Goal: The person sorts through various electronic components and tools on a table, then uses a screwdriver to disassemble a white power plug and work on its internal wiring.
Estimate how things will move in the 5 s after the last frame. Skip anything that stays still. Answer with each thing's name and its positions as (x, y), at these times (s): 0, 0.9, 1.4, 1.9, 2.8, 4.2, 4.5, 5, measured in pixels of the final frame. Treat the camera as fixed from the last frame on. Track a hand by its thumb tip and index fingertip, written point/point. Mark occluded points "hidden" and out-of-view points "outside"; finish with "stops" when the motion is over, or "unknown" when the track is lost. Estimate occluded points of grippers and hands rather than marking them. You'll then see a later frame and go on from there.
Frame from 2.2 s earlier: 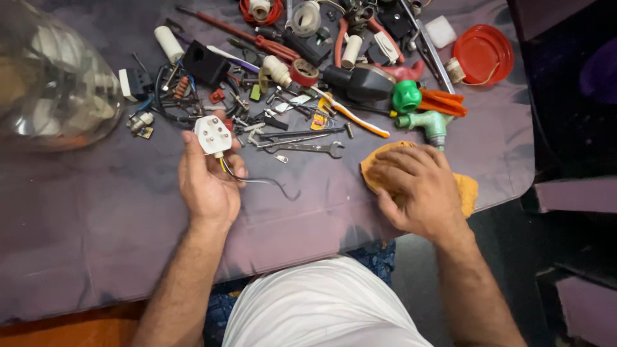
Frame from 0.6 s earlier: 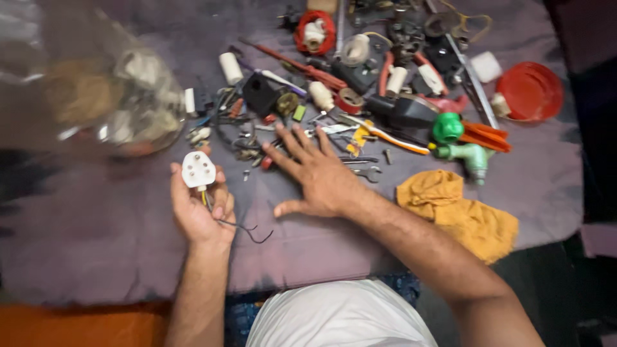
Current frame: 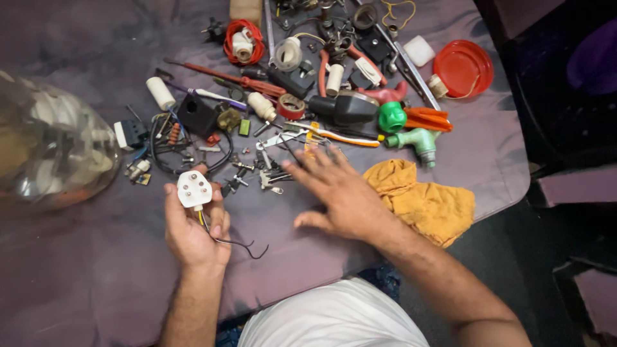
white three-pin plug with wires: (194, 189) (215, 153) (204, 150) (227, 148) (263, 161) (269, 161) (267, 160) (272, 161)
black-handled screwdriver: (255, 73) (255, 73) (255, 73) (255, 73) (310, 169) (290, 196) (285, 197) (294, 199)
left hand: (166, 188)/(203, 170) (189, 149)/(224, 137) (177, 147)/(214, 132) (201, 148)/(228, 131) (238, 161)/(269, 145) (262, 166)/(272, 154) (258, 165)/(269, 155) (271, 170)/(268, 154)
right hand: (295, 227)/(288, 161) (333, 172)/(337, 120) (356, 129)/(349, 107) (290, 91)/(296, 73) (316, 189)/(307, 162) (327, 174)/(331, 167) (315, 187)/(316, 176) (321, 209)/(314, 195)

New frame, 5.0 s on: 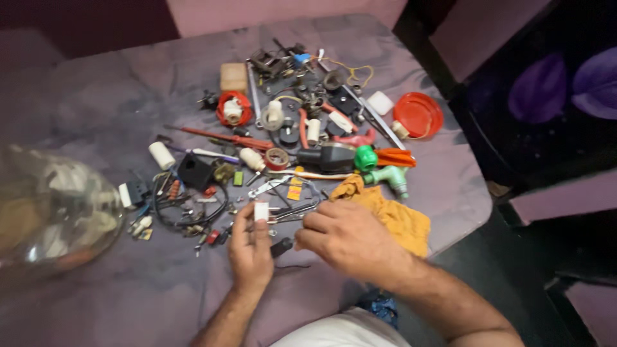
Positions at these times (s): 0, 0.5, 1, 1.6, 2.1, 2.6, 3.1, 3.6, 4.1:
white three-pin plug with wires: (261, 212) (255, 212) (255, 210) (248, 212) (253, 219) (259, 220) (264, 223) stops
black-handled screwdriver: (284, 246) (281, 245) (280, 244) (306, 223) (299, 227) (294, 226) (295, 226) stops
left hand: (261, 220)/(257, 206) (254, 219)/(255, 206) (254, 217)/(254, 205) (229, 214)/(257, 203) (234, 214)/(263, 210) (244, 218)/(264, 214) (249, 217)/(270, 216) (251, 218)/(272, 220) (250, 218)/(271, 221)
right hand: (310, 252)/(302, 239) (305, 240)/(304, 218) (292, 234)/(292, 228) (301, 238)/(293, 220) (300, 239)/(300, 218) (298, 239)/(293, 221) (292, 236)/(305, 227) (305, 238)/(289, 223) (308, 244)/(291, 226)

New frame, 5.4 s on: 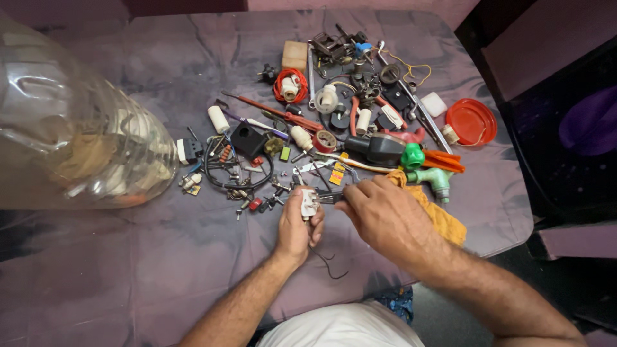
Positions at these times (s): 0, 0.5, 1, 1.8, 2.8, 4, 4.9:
white three-pin plug with wires: (308, 203) (311, 204) (314, 205) (314, 205) (313, 205) (316, 205) (320, 210)
left hand: (296, 191)/(316, 195) (298, 192)/(317, 194) (301, 192)/(320, 198) (301, 192)/(321, 199) (298, 191)/(321, 200) (302, 194)/(321, 197) (309, 197)/(327, 207)
right hand: (340, 213)/(345, 197) (345, 214)/(340, 195) (344, 214)/(348, 195) (342, 210)/(344, 195) (345, 218)/(329, 201) (333, 220)/(339, 203) (343, 220)/(342, 203)

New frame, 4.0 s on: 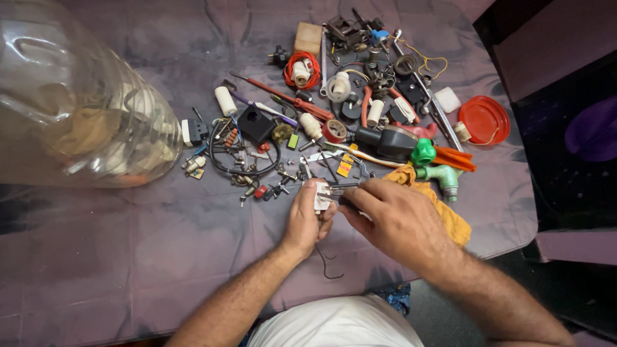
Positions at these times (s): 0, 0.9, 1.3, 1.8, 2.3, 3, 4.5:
black-handled screwdriver: (347, 200) (345, 199) (343, 195) (341, 194) (342, 192) (344, 186) (350, 187)
left hand: (308, 184)/(328, 189) (316, 187)/(333, 199) (313, 185)/(328, 200) (315, 184)/(328, 206) (314, 182)/(331, 200) (313, 180)/(332, 199) (307, 179)/(327, 203)
right hand: (344, 214)/(351, 196) (354, 214)/(354, 197) (356, 212)/(352, 193) (359, 210)/(337, 182) (354, 209)/(352, 187) (357, 206)/(347, 186) (369, 209)/(348, 189)

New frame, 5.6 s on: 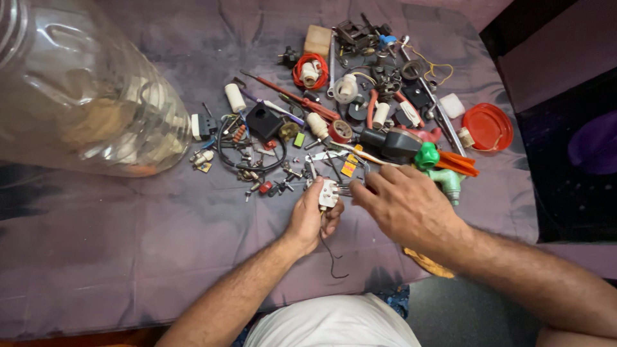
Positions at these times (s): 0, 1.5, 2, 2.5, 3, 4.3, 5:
white three-pin plug with wires: (329, 194) (345, 195) (364, 191) (362, 206) (344, 216) (318, 224) (314, 227)
white plug cover: hidden (335, 195) (339, 190) (325, 185) (307, 182) (298, 183) (298, 183)
black-handled screwdriver: (357, 187) (368, 211) (386, 206) (383, 219) (359, 231) (344, 221) (333, 218)
left hand: (317, 179)/(335, 202) (332, 191)/(346, 189) (326, 184)/(345, 177) (323, 178)/(330, 171) (314, 173)/(309, 161) (306, 220)/(311, 213) (304, 223)/(307, 216)
right hand: (367, 206)/(360, 188) (351, 217)/(349, 178) (370, 212)/(368, 171) (368, 225)/(365, 188) (355, 240)/(341, 203) (329, 232)/(322, 219) (325, 230)/(318, 223)

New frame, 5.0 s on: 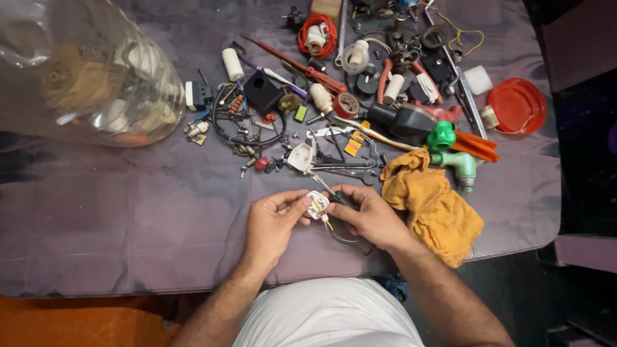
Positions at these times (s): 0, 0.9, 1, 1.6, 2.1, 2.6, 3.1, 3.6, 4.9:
white three-pin plug with wires: (317, 204) (314, 205) (315, 205) (335, 191) (343, 176) (327, 138) (299, 87) (282, 84) (292, 99)
black-handled screwdriver: (337, 197) (343, 196) (350, 198) (373, 212) (393, 182) (410, 166) (320, 137) (314, 138) (312, 141)
left hand: (306, 199)/(311, 192) (302, 200)/(304, 194) (302, 200)/(306, 194) (315, 191)/(323, 182) (340, 205)/(331, 156) (335, 165)/(329, 110) (308, 97)/(293, 64) (292, 97)/(273, 66) (304, 115)/(284, 79)
right hand: (328, 208)/(321, 200) (330, 206)/(323, 195) (333, 211)/(332, 198) (352, 217)/(358, 208) (370, 189)/(374, 184) (414, 158)/(409, 140) (329, 149)/(334, 131) (363, 140)/(362, 137) (334, 154)/(345, 129)

